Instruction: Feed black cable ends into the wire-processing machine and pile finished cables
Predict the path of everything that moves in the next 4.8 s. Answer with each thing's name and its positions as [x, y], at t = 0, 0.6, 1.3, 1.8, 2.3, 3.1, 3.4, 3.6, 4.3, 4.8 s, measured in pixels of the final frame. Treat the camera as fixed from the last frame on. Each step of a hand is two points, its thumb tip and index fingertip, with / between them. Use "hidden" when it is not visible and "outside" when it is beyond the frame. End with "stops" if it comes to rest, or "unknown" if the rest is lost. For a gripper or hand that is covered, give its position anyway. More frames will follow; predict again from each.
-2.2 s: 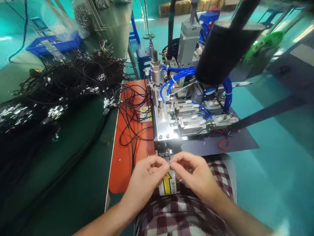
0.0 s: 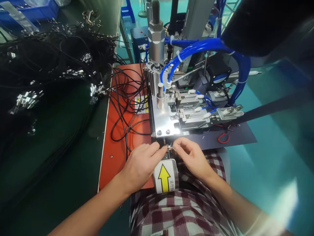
left hand: [161, 154]/[166, 148] [162, 155]/[167, 148] [162, 155]/[167, 148] [162, 155]/[168, 148] [161, 155]/[165, 152] [161, 156]/[165, 151] [161, 154]/[165, 150] [160, 154]/[166, 150] [154, 160]/[166, 150] [149, 152]/[157, 154]
right hand: [174, 144]/[177, 152] [174, 144]/[176, 151] [174, 145]/[175, 151] [174, 145]/[176, 152] [173, 149]/[173, 153] [174, 146]/[175, 152] [172, 143]/[172, 147] [172, 145]/[171, 148] stops

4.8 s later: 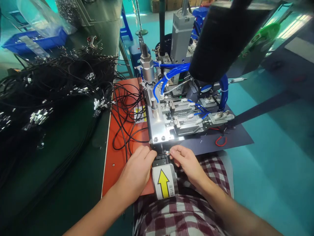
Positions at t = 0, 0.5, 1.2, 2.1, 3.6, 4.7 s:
left hand: [149, 159]/[157, 161] [147, 161]/[156, 163] [149, 160]/[157, 161] [152, 161]/[159, 159] [159, 163]/[168, 155] [160, 164]/[168, 154]

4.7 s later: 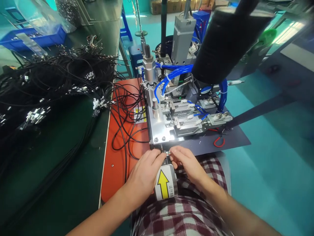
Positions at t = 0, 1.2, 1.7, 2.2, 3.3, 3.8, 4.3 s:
single black cable: [162, 153] [153, 156] [153, 155] [151, 155] [114, 188] [167, 179] [169, 206]
left hand: [160, 165]/[167, 154] [135, 176]/[147, 160] [134, 176]/[147, 157] [135, 176]/[146, 159] [115, 154]/[132, 145] [151, 180]/[158, 169] [158, 204]/[163, 195]
right hand: [169, 149]/[172, 156] [168, 147]/[172, 156] [177, 144]/[175, 153] [185, 152]/[182, 159] [193, 159]/[192, 168] [190, 183]/[180, 170] [190, 205]/[184, 196]

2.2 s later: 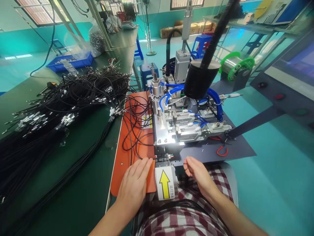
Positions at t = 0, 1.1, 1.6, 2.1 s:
single black cable: [155, 158] [122, 183] [168, 179] [168, 197]
left hand: [140, 177]/[151, 161] [125, 154]/[139, 148] [154, 179]/[161, 170] [159, 194]/[164, 190]
right hand: [187, 157]/[184, 165] [195, 165]/[194, 174] [188, 183]/[181, 172] [185, 195]/[181, 190]

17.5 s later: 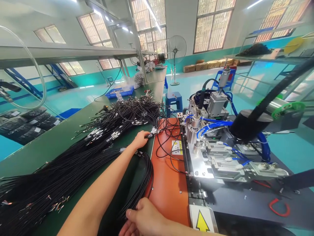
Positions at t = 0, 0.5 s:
thin bundle of black cables: [118, 157] [104, 159]
left hand: [152, 135]/[150, 132] [145, 192]/[141, 191]
right hand: [133, 211]/[128, 218] outside/[134, 223]

